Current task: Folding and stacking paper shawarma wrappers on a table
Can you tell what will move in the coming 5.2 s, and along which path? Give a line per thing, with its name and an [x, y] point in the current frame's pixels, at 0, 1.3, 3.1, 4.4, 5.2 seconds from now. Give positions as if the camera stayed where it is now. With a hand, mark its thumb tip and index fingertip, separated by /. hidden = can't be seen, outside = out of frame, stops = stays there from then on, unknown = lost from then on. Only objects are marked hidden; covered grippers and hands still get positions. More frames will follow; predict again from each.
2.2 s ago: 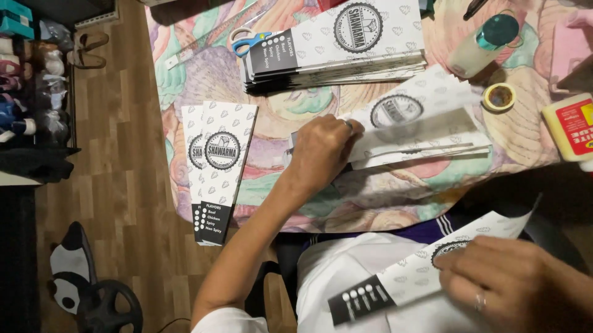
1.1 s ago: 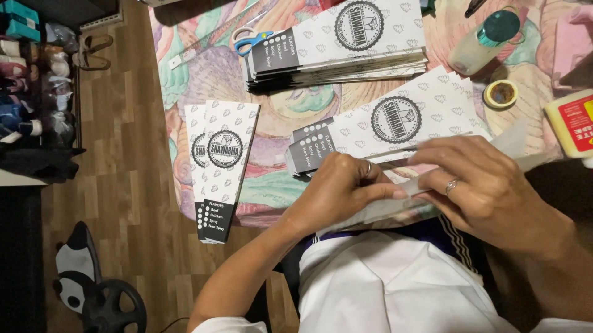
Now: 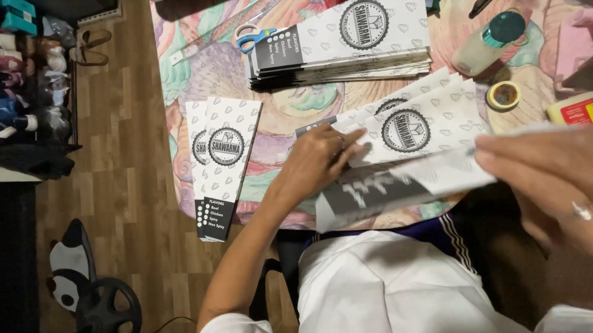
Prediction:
bunch of shawarma wrappers: [412, 180] [392, 134] hidden hidden hidden
bunch of shawarma wrappers: [225, 165] [225, 165] [251, 122] [441, 269] [414, 197]
paper shawarma wrapper: hidden hidden hidden [406, 125] [391, 134]
left hand: [363, 150]/[363, 133] [340, 173]/[358, 106] [260, 169]/[247, 160] [369, 107]/[372, 112] [402, 191]/[392, 191]
right hand: [483, 195]/[480, 156] [429, 162]/[395, 99] [442, 161]/[433, 103] [468, 277]/[468, 281] [431, 194]/[422, 177]

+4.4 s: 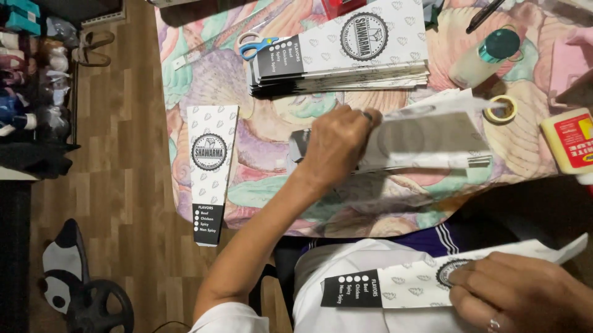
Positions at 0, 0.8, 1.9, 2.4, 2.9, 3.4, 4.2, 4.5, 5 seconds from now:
bunch of shawarma wrappers: [435, 277] [410, 205] [429, 289] [415, 209] [409, 198] [412, 195] [429, 235] [426, 236] [421, 232]
paper shawarma wrapper: [403, 134] [389, 143] hidden hidden hidden hidden hidden hidden hidden
paper shawarma wrapper: hidden hidden [395, 125] [394, 137] [394, 137] [394, 137] hidden hidden hidden
left hand: [367, 116]/[370, 120] [398, 200]/[388, 199] [356, 119]/[354, 121] [408, 213]/[386, 202] [396, 199]/[383, 202] [394, 184]/[383, 183] [367, 137]/[352, 140] [374, 151]/[364, 153] [372, 164]/[379, 156]
right hand: [463, 286]/[462, 290] [427, 203]/[419, 186] [452, 297]/[457, 297] [439, 213]/[433, 209] [429, 201]/[421, 188] [427, 198]/[435, 193] [460, 252]/[444, 247] [460, 245]/[445, 246] [454, 234]/[447, 247]

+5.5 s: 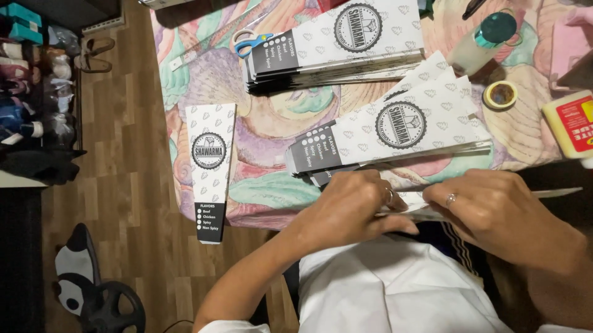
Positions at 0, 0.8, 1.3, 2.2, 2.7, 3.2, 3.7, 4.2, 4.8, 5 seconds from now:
bunch of shawarma wrappers: [415, 205] [412, 204] [451, 264] [409, 196] [412, 199] [419, 190] [454, 279] [423, 218] [409, 200] [409, 198]
paper shawarma wrapper: hidden hidden hidden hidden hidden hidden [389, 103] [393, 124] stops
left hand: [415, 231]/[399, 211] [405, 202]/[398, 198] [346, 112]/[346, 115] [395, 195]/[388, 195] [402, 201]/[393, 202] [401, 184]/[393, 189] [331, 105]/[342, 98] [372, 153]/[362, 147] [395, 191]/[382, 190] [399, 196]/[382, 197]
right hand: [432, 206]/[430, 201] [421, 196]/[430, 190] [464, 298]/[464, 292] [429, 199]/[426, 186] [419, 203]/[424, 189] [421, 211]/[426, 206] [442, 316]/[448, 308] [456, 224]/[442, 227] [420, 202]/[425, 189] [416, 198]/[423, 184]

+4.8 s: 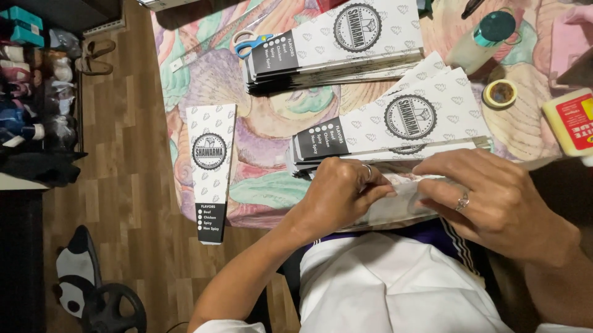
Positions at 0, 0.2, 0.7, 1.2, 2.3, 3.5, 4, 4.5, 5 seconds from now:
bunch of shawarma wrappers: [408, 199] [408, 197] [408, 193] [461, 268] [400, 139] [407, 127] [404, 127] [404, 132] [402, 136]
left hand: [394, 190]/[381, 190] [398, 195]/[381, 197] [374, 172]/[377, 178] [337, 127]/[350, 131] [365, 189]/[353, 108] [368, 163]/[361, 116] [367, 162]/[359, 119] [368, 167]/[360, 123] [365, 181]/[355, 122]
right hand: [419, 201]/[424, 187] [415, 196]/[421, 183] [399, 218]/[412, 211] [492, 299]/[475, 278] [422, 186]/[366, 98] [401, 168]/[400, 141] [373, 193]/[367, 165] [421, 180]/[446, 156] [428, 172]/[447, 141]

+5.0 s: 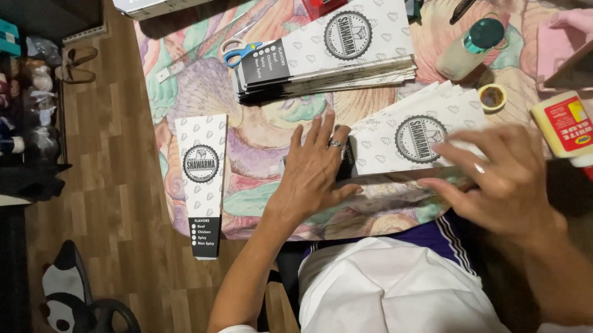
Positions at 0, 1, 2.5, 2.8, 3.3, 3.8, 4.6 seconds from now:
bunch of shawarma wrappers: [202, 181] [202, 181] [210, 129] [405, 197] [417, 220] [445, 291] [400, 207]
paper shawarma wrapper: hidden hidden hidden hidden [398, 147] [393, 139] [379, 141]
left hand: [358, 188]/[346, 129] [370, 161]/[363, 127] [217, 189]/[206, 184] [366, 193]/[353, 197] [362, 136]/[354, 139] [346, 137]/[361, 137] [391, 202]/[383, 202]
right hand: [421, 178]/[438, 147] [382, 160]/[373, 120] [456, 174]/[448, 118] [420, 216]/[409, 180] [435, 248]/[432, 230] [466, 291]/[465, 284] [418, 204]/[411, 189]

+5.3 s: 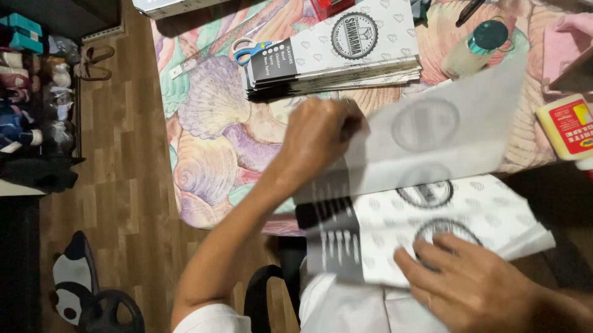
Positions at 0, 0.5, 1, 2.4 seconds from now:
bunch of shawarma wrappers: [417, 236] [422, 267] [401, 198] [435, 249]
paper shawarma wrapper: [408, 143] [390, 128] [385, 133] hidden
left hand: [345, 127]/[356, 126] [353, 144]/[354, 151] [383, 187]/[381, 192] [336, 108]/[328, 113]
right hand: [400, 284]/[423, 280] [454, 280]/[438, 270] [415, 191]/[411, 171] [451, 274]/[443, 262]

